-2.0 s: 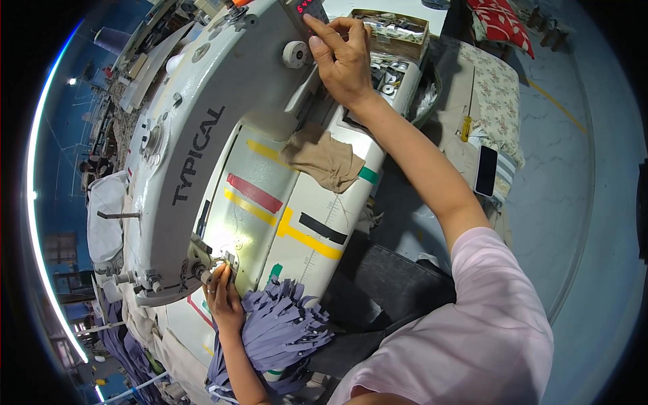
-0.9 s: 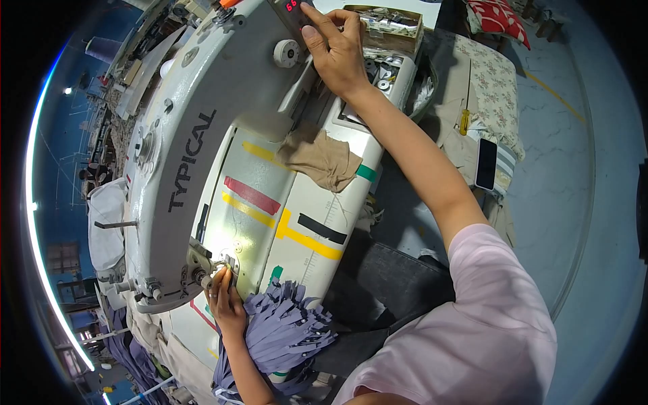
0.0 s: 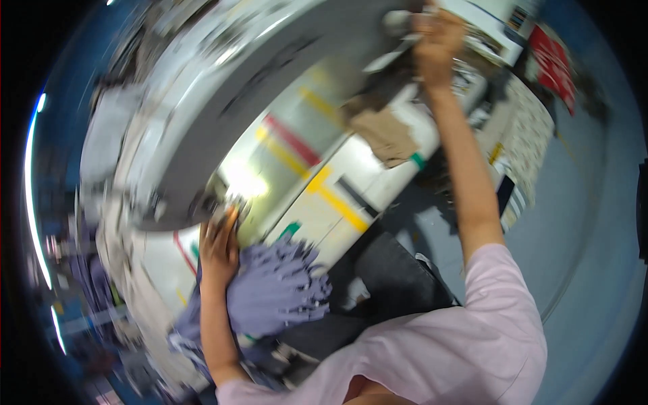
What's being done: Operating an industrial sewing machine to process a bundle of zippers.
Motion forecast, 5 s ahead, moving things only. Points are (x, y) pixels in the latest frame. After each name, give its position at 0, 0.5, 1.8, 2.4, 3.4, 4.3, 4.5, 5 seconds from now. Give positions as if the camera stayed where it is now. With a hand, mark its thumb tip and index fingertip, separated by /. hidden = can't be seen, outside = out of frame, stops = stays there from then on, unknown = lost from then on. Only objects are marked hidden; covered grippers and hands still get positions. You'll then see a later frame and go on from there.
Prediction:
right hand: (428, 20)/(435, 5) (276, 204)/(275, 199) (262, 208)/(268, 194) (263, 206)/(259, 196) (260, 207)/(253, 196) (260, 206)/(258, 193) (262, 204)/(258, 194) (264, 208)/(269, 202)

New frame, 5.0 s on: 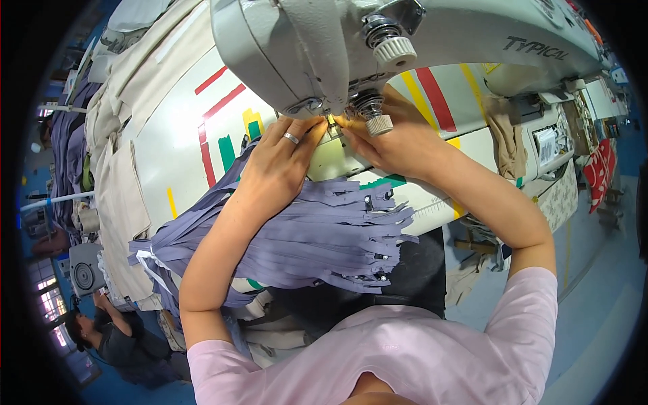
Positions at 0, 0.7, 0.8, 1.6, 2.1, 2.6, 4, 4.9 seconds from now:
left hand: (303, 152)/(322, 122) (308, 152)/(317, 126) (308, 152)/(317, 126) (308, 149)/(323, 117) (311, 150)/(322, 123) (312, 150)/(326, 119) (300, 145)/(304, 136) (281, 145)/(291, 137)
right hand: (354, 140)/(363, 136) (355, 133)/(351, 121) (355, 133)/(350, 120) (365, 134)/(349, 115) (363, 127)/(346, 113) (365, 126)/(347, 112) unknown

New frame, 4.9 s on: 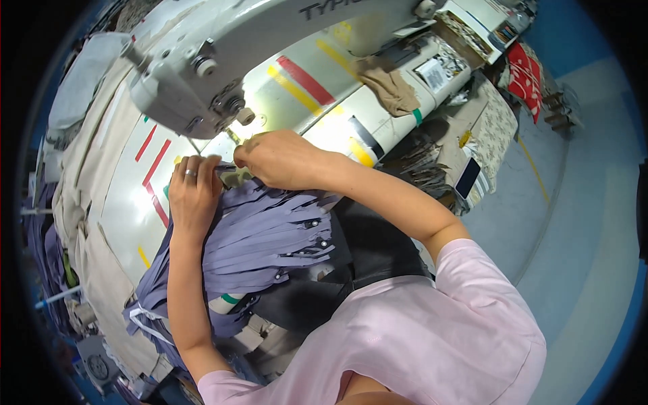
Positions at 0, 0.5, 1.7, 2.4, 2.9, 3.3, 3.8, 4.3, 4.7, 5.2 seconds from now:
long screwdriver with yellow handle: (474, 124) (474, 124) (497, 141) (191, 266) (163, 224) (161, 214) (162, 207) (169, 199) (153, 210) (163, 199)
bundle of purple zippers: (243, 241) (232, 240) (217, 255) stops
left hand: (210, 173)/(213, 162) (189, 168)/(191, 157) (234, 233)/(231, 218) (166, 344)/(154, 333) (139, 300)/(130, 293) (139, 278)/(130, 264) (135, 269)/(129, 257) (125, 256)/(131, 250) (133, 267)/(118, 254) (142, 262)/(136, 256)
right hand: (252, 164)/(245, 161) (319, 170)/(308, 176) (501, 143)/(495, 136) (227, 207)/(211, 207) (204, 135)/(196, 149) (218, 121)/(202, 134) (219, 120)/(204, 129) (219, 119)/(210, 131) (208, 123)/(206, 134) (249, 203)/(247, 205)

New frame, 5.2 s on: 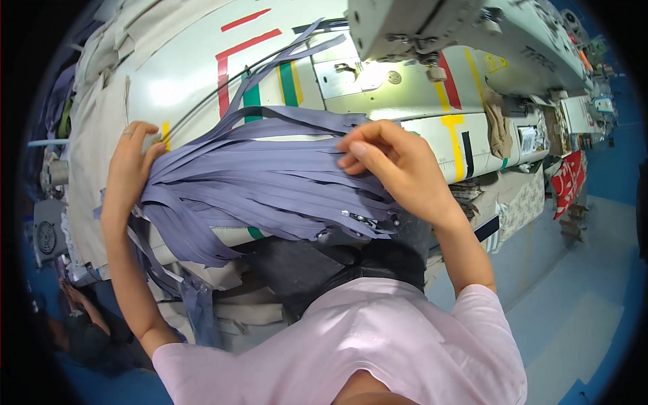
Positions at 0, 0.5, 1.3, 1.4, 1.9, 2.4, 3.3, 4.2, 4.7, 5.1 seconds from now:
long screwdriver with yellow handle: (228, 83) (204, 91) stops
presser foot with yellow sole: hidden hidden hidden hidden hidden (540, 138) (542, 138) (362, 90) (355, 69) (358, 68)
metal presser foot: (345, 69) (306, 61) hidden hidden hidden hidden hidden hidden hidden hidden
left hand: (161, 139)/(158, 128) (284, 58)/(279, 51) (466, 194)/(479, 177) (456, 192)/(470, 177) (447, 188)/(463, 175) (484, 229)/(505, 226) (535, 372)/(559, 357) (357, 91)/(354, 76) (359, 57)/(352, 56) (356, 58)/(350, 58)
right hand: (358, 144)/(347, 144) (453, 192)/(452, 184) (542, 158)/(540, 157) (545, 142)/(546, 140) (537, 139)/(539, 136) (542, 139)/(543, 136) (542, 141)/(549, 129) (389, 114)/(377, 111) (421, 113)/(416, 105) (421, 114)/(417, 106)

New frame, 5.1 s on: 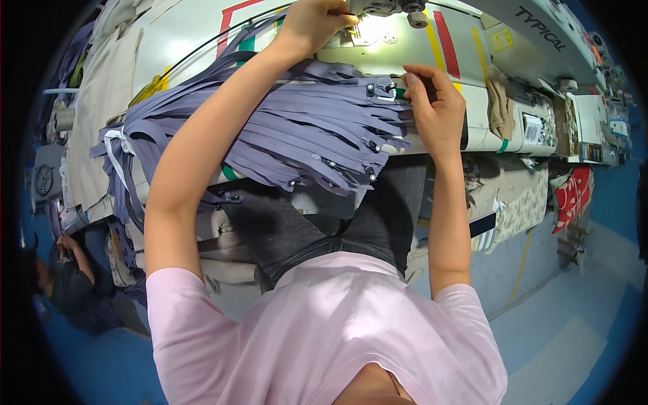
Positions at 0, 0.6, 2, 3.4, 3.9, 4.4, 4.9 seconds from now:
long screwdriver with yellow handle: (206, 44) (206, 44) (226, 45) (229, 34) (232, 37) stops
left hand: (351, 22)/(345, 22) (345, 21)/(345, 8) (138, 89)/(145, 92) (140, 76)/(142, 61) (137, 82)/(143, 75) (145, 79)/(146, 87) (161, 73)/(150, 90)
right hand: (410, 76)/(407, 69) (407, 76)/(405, 69) (329, 11)/(304, 16) (337, 9)/(310, 12) (339, 10)/(313, 12) (339, 8)/(312, 13) (333, 9)/(308, 12)

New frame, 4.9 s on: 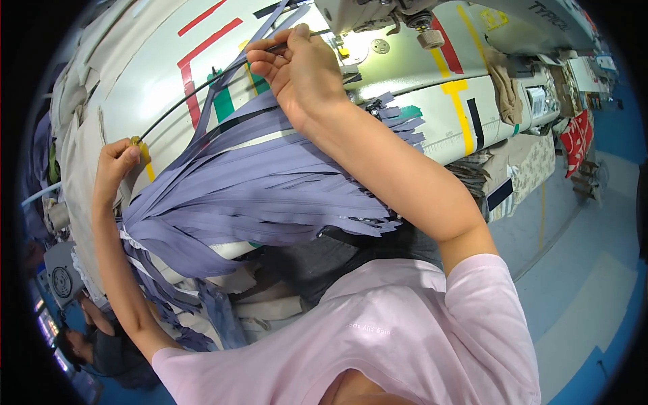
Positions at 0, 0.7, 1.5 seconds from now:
long screwdriver with yellow handle: (200, 88) (287, 166) (508, 169)
bundle of purple zippers: (253, 187) (253, 187) (248, 169)
left hand: (138, 148)/(134, 167) (148, 234)/(145, 205) (263, 59)/(258, 48)
right hand: (304, 26)/(277, 37) (397, 156)/(371, 153) (502, 169)/(506, 171)

